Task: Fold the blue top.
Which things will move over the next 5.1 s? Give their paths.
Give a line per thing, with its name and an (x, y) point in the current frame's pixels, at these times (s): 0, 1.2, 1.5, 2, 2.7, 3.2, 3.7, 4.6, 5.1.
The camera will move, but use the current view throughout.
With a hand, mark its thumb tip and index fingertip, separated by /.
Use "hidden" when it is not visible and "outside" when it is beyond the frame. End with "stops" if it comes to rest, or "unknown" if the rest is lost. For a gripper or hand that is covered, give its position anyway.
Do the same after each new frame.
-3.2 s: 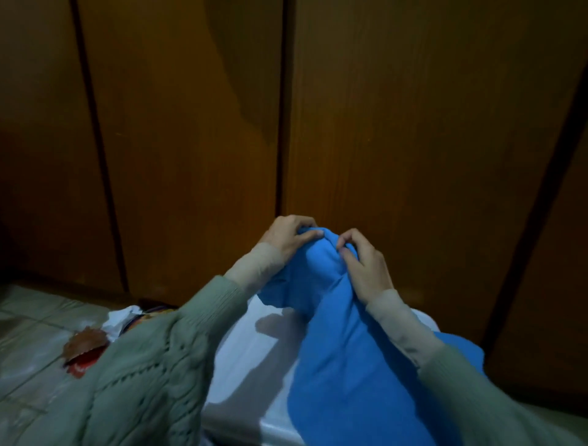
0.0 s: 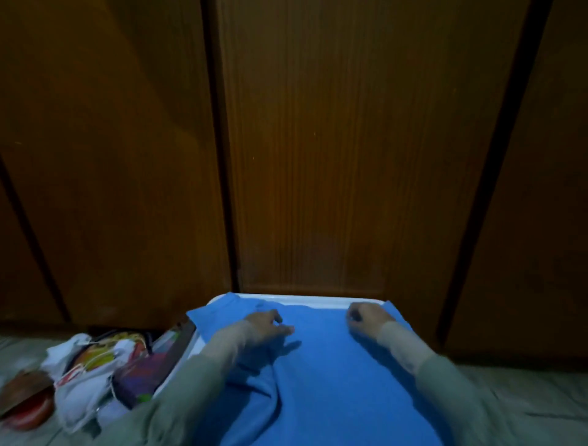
blue T-shirt: (317, 368) (331, 357) (325, 355) (308, 352) (300, 348) (324, 342) (318, 343) (308, 365) (281, 400)
left hand: (290, 331)/(279, 325) (235, 370)/(231, 346) outside/(214, 348) unknown
right hand: (350, 322)/(348, 321) (268, 349)/(275, 360) (247, 375)/(265, 368) (187, 343)/(198, 322) (233, 360)/(229, 354) (270, 332)/(261, 323) (239, 360)/(253, 327) (227, 335)/(234, 341) (233, 366)/(228, 369)

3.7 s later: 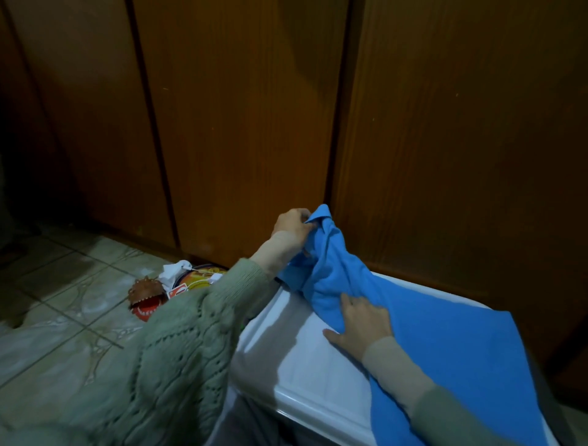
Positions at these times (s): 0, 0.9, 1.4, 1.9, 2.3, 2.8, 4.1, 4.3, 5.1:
blue T-shirt: (409, 326) (400, 343) (364, 368) (364, 350) (363, 362) (366, 371) (373, 399) (375, 394) (353, 368)
left hand: (315, 219)/(314, 223) (294, 214)/(298, 218) unknown
right hand: (323, 318)/(339, 291) (331, 290)/(336, 298) (321, 321)/(317, 323) (339, 374)/(334, 339) (337, 367)/(331, 336) (355, 426)/(354, 370) (407, 382)/(410, 401) (439, 383)/(434, 375) (382, 332)/(392, 305)

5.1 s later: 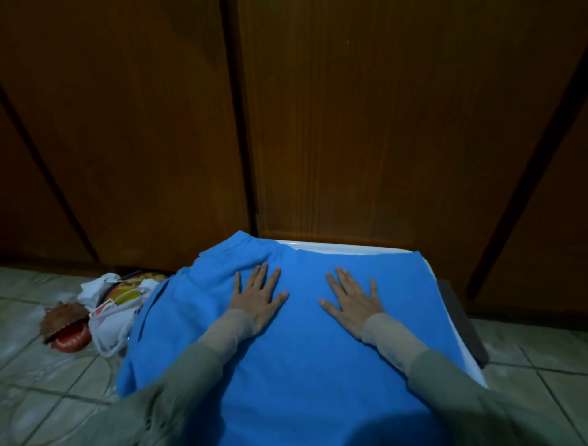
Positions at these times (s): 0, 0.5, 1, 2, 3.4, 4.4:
blue T-shirt: (299, 340) (301, 321) (295, 319) (304, 355) (316, 360) (278, 337)
left hand: (286, 291)/(277, 265) (247, 242)/(247, 233) (224, 235)/(222, 218) (292, 282)/(301, 273) (327, 300)/(333, 274) (203, 279)/(215, 277)
right hand: (320, 299)/(328, 270) (355, 260)/(356, 246) (360, 267)/(364, 263) (388, 284)/(385, 290) (358, 308)/(360, 278) (248, 288)/(259, 254)

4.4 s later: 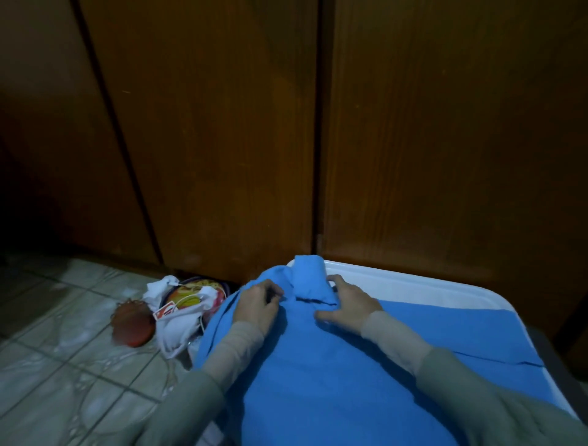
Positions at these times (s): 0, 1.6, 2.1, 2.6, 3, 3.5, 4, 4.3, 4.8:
blue T-shirt: (345, 368) (358, 388) (350, 377) (347, 380) (349, 383) (343, 380) (349, 385) (353, 374) (367, 343)
right hand: (315, 311)/(325, 276) (280, 371)/(290, 368) (299, 283)/(300, 291) (290, 302)/(304, 286) (302, 301)/(311, 282) (308, 309)/(309, 287) (395, 308)/(393, 290) (415, 306)/(433, 308) (433, 283)/(448, 280)

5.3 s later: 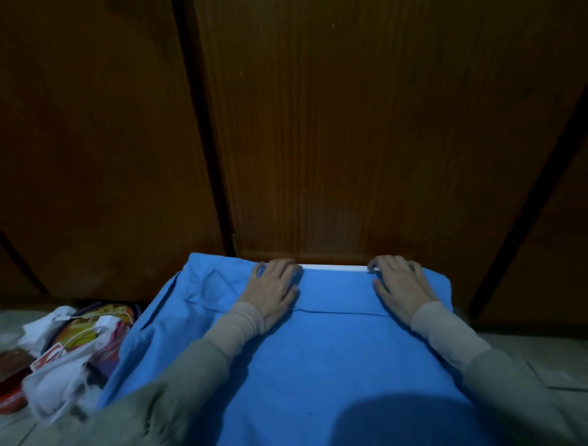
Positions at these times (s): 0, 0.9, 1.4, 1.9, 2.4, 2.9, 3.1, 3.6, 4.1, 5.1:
blue T-shirt: (294, 354) (304, 360) (295, 358) (298, 361) (298, 366) (292, 374) (290, 382) (288, 367) (293, 332) (303, 319)
left hand: (301, 283)/(300, 266) (342, 301)/(345, 276) (401, 323)/(399, 289) (438, 335)/(441, 303) (350, 326)/(351, 293) outside/(369, 377) outside/(364, 416) outside/(348, 393) (325, 356)/(296, 363) (349, 304)/(338, 296)
right hand: (372, 273)/(365, 264) (422, 283)/(422, 276) (439, 289)/(436, 257) (457, 306)/(450, 303) (450, 336)/(455, 305) outside/(392, 419) outside (458, 384)/(442, 389) (452, 338)/(446, 310) (414, 322)/(413, 300)

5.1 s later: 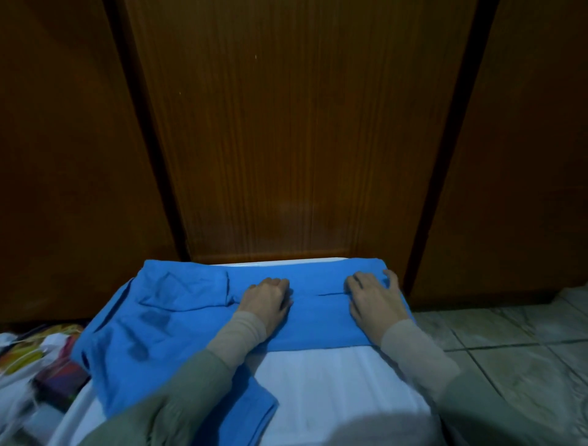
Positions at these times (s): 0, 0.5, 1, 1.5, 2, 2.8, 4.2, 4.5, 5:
blue T-shirt: (253, 308) (251, 308) (254, 311) (256, 317) (258, 310) (270, 311) (264, 316) (265, 314) (270, 310)
left hand: (293, 290)/(284, 285) (291, 290)/(282, 288) (242, 305)/(233, 310) (97, 344)/(145, 328) (114, 338)/(145, 330) (126, 287)/(132, 296) (160, 342)/(159, 332) (199, 348)/(208, 325) (169, 340)/(163, 323)
right hand: (347, 299)/(345, 280) (346, 292)/(342, 282) (263, 331)/(264, 296) (205, 394)/(179, 368) (178, 317)/(191, 325) (218, 305)/(242, 312) (224, 343)/(234, 335) (221, 357)/(231, 344) (224, 357)/(219, 342)

